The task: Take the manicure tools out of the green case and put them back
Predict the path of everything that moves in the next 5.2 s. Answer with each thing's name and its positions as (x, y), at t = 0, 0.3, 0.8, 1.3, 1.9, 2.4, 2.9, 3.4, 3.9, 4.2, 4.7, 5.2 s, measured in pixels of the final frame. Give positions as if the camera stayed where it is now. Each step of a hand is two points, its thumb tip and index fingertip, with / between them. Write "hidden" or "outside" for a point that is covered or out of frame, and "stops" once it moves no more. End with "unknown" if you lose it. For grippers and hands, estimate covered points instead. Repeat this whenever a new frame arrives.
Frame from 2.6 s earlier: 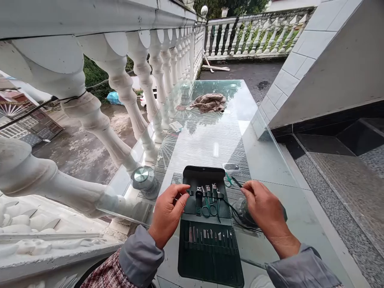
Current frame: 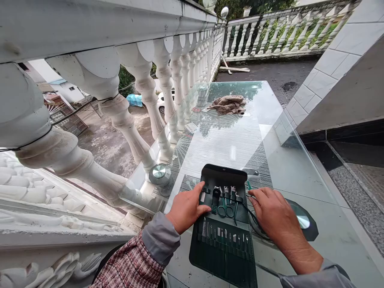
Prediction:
small green-handled scissors: (250, 186) (253, 188) (251, 187) (251, 188) (254, 195) (279, 223) (277, 259) (252, 248) (227, 237) stops
left hand: (208, 209)/(203, 183) (202, 209)/(205, 191) (202, 209)/(205, 188) (201, 205)/(203, 189) (201, 200)/(199, 197) (195, 199)/(197, 198) (195, 201)/(196, 200) (193, 201)/(197, 204) (192, 200)/(196, 200) (197, 201)/(199, 199) (206, 208)/(206, 208) (210, 209)/(207, 212)
right hand: (251, 197)/(250, 195) (253, 197)/(254, 200) (252, 197)/(252, 201) (251, 198)/(252, 201) (256, 203)/(258, 208) (281, 236)/(277, 228) outside/(282, 282) unknown

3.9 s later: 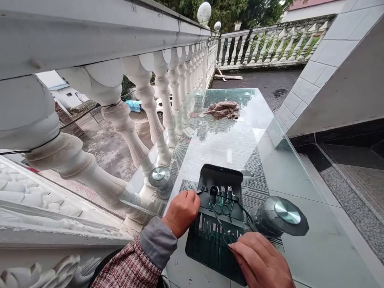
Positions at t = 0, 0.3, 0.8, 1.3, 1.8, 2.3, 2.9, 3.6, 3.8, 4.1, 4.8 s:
small green-handled scissors: (224, 234) (224, 229) (226, 229) (225, 229) (226, 230) (225, 230) (223, 233) (218, 216) (208, 211) (203, 211) (202, 207)
slim metal manicure tool: (199, 192) (200, 192) (205, 197) (205, 195) (206, 194) (206, 193) (208, 188) (208, 193) stops
left hand: (191, 200)/(195, 199) (196, 200)/(198, 199) (205, 206)/(204, 206) (208, 208)/(205, 211) (205, 205)/(206, 205) (205, 203)/(207, 202) (206, 200)/(207, 200) (200, 200)/(201, 203) (198, 204)/(199, 208) stops
right hand: (240, 251)/(231, 249) (239, 245)/(230, 243) (242, 244)/(233, 242) (241, 244)/(232, 244) (243, 246)/(232, 244) (240, 247)/(232, 245) (238, 248)/(231, 248) (229, 228)/(220, 228) (218, 221)/(212, 223) (212, 219)/(207, 221) (205, 217)/(205, 223)

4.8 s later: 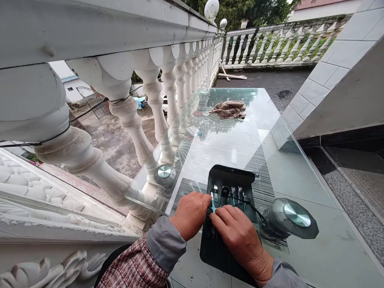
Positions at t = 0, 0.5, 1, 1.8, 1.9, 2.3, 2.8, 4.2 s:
small green-handled scissors: (213, 207) (212, 204) (211, 203) (214, 197) stops
left hand: (205, 204)/(207, 207) (207, 205)/(207, 207) (207, 208)/(208, 202) (206, 210)/(208, 201) (206, 209)/(208, 201) (206, 211)/(208, 199) (206, 207)/(207, 200) (211, 206)/(213, 205)
right hand: (216, 217)/(214, 223) (213, 214)/(212, 220) (217, 207)/(212, 209) (232, 207)/(227, 207) (231, 207)/(227, 207) (231, 207)/(226, 208) (231, 208)/(226, 209) (236, 205)/(232, 195)

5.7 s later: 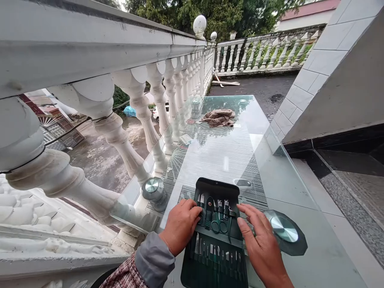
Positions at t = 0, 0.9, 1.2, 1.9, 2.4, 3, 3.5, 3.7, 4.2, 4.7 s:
left hand: (197, 217)/(202, 213) (194, 210)/(201, 205) (195, 212)/(203, 208) (204, 218)/(206, 220) (197, 212)/(201, 213) (198, 213)/(200, 214) (198, 213)/(201, 214) (199, 213)/(201, 214) (201, 217)/(202, 217) outside
right hand: (241, 218)/(236, 207) (249, 207)/(246, 200) (246, 210)/(242, 203) (238, 208)/(232, 199) (241, 221)/(235, 215) (235, 230)/(227, 220) (264, 223)/(258, 217) (256, 223)/(251, 217) (248, 240)/(246, 236) (256, 271)/(254, 257)

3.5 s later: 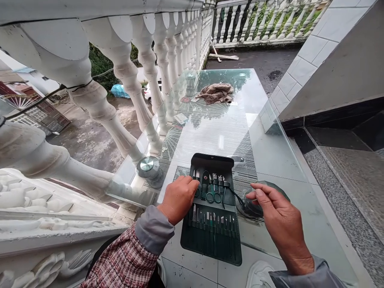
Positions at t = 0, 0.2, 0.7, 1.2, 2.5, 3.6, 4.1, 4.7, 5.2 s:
left hand: (194, 187)/(196, 188) (194, 187)/(197, 188) (197, 190)/(197, 190) outside/(225, 263) (204, 258)/(195, 224) (206, 263)/(203, 219) (209, 258)/(202, 218) (213, 248)/(202, 216) (218, 248)/(205, 213)
right hand: (257, 191)/(251, 187) (250, 192)/(244, 187) (242, 207)/(239, 203) (248, 231)/(246, 220) (214, 241)/(215, 212) (221, 253)/(218, 214) (223, 258)/(218, 214) (228, 240)/(225, 211) (232, 245)/(227, 212)

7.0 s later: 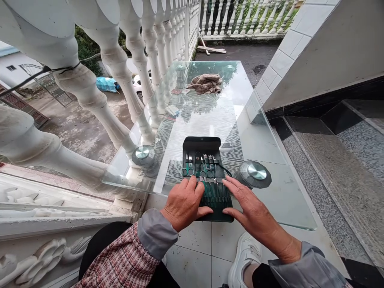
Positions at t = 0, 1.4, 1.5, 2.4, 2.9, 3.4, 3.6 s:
left hand: (214, 212)/(200, 190) (211, 205)/(199, 186) (210, 203)/(199, 186) (211, 197)/(197, 186) (194, 188)/(195, 190) (204, 190)/(197, 186) (205, 191)/(197, 183)
right hand: (227, 205)/(223, 181) (223, 196)/(224, 175) (219, 199)/(223, 176) (219, 193)/(220, 174) (224, 186)/(220, 185) (219, 188)/(218, 187) (214, 189)/(217, 189)

